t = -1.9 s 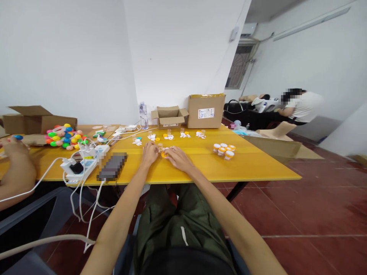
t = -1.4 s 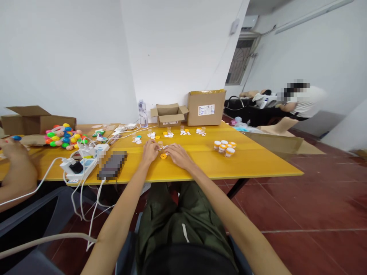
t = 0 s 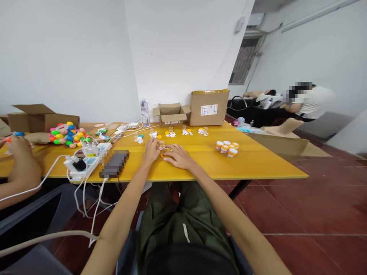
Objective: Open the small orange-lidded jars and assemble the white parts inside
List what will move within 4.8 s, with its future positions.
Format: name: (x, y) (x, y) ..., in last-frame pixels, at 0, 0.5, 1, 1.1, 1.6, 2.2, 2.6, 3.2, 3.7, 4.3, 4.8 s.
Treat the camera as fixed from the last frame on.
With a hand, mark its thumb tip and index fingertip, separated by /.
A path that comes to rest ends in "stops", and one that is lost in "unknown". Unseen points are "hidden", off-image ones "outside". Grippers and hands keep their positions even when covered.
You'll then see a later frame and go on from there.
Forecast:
left hand: (155, 148)/(161, 146) (155, 148)/(160, 144) (155, 148)/(160, 143) (155, 148)/(160, 143) (158, 146)/(160, 141) (170, 157)/(164, 137) (157, 139)/(153, 135) (151, 137)/(152, 140) (162, 142)/(162, 145) (176, 156)/(178, 154) (176, 159)/(179, 152)
right hand: (162, 160)/(161, 157) (164, 158)/(161, 156) (166, 155)/(165, 152) (167, 154)/(166, 153) (170, 150)/(171, 149) (173, 147)/(171, 142) (162, 144)/(162, 142) (152, 156)/(153, 149) (163, 152)/(163, 152) (197, 145)/(198, 147) (198, 144)/(199, 146)

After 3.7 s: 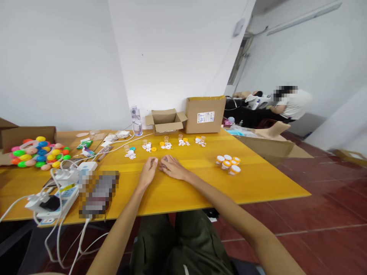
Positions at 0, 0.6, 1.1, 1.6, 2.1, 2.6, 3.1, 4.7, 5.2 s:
left hand: (157, 159)/(157, 161) (174, 175)/(175, 170) (174, 178)/(177, 168) (168, 171)/(168, 159) (163, 163)/(161, 156) (166, 162)/(165, 155) (165, 163)/(165, 156) (166, 165)/(167, 158) (167, 164)/(168, 159)
right hand: (158, 169)/(159, 168) (195, 157)/(196, 159) (196, 155)/(196, 157) (173, 167)/(173, 167) (170, 165)/(169, 166) (190, 155)/(189, 156) (170, 159)/(172, 160) (207, 139)/(207, 139) (207, 138)/(206, 138)

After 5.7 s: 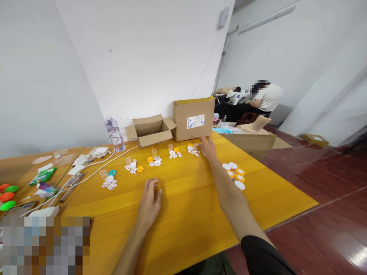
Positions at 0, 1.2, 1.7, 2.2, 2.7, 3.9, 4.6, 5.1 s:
small clear jar with white parts: hidden hidden hidden hidden hidden (227, 172) (185, 189) (157, 189)
orange lid with white top: hidden hidden hidden hidden hidden (226, 168) (184, 185) (156, 187)
left hand: (159, 190)/(160, 182) (158, 191)/(160, 184) (158, 192)/(161, 185) (158, 191)/(161, 184) (159, 192)/(164, 190) (157, 204)/(162, 205) (166, 205)/(166, 192) (162, 197)/(157, 190)
right hand: (199, 144)/(198, 141) (200, 158)/(204, 154) (199, 157)/(202, 154) (199, 158)/(204, 154) (203, 182)/(200, 176) (224, 178)/(220, 171) (184, 190)/(183, 189) (152, 190)/(155, 185)

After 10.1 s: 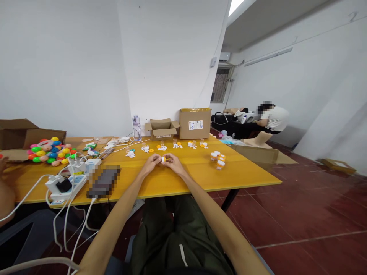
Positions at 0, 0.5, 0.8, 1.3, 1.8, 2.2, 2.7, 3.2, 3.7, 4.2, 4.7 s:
orange lid with white top: (163, 158) (163, 158) (163, 157) (162, 160) (163, 159) (163, 160) (163, 159) (162, 160) (157, 156) (153, 157) (153, 158)
left hand: (163, 158)/(160, 161) (163, 159)/(161, 160) (163, 158)/(161, 160) (163, 156)/(160, 161) (163, 157)/(161, 159) (164, 157)/(160, 162) (164, 159)/(163, 161) (161, 155)/(156, 164) (158, 156)/(155, 156) (155, 158)/(154, 156) (154, 158)/(152, 153)

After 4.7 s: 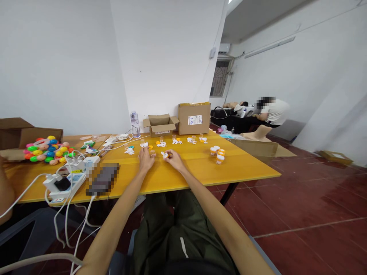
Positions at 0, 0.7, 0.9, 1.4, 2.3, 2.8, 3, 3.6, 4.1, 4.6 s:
small clear jar with white parts: (165, 156) (164, 158) (164, 158) (164, 158) (163, 158) (163, 158) (162, 159) (159, 161) stops
left hand: (154, 155)/(151, 149) (162, 157)/(162, 160) (162, 156)/(162, 160) (162, 157)/(163, 161) (161, 157)/(162, 161) (160, 154)/(162, 157) (159, 153)/(162, 154) (159, 155)/(160, 152) (163, 156)/(163, 154) (164, 156)/(164, 155)

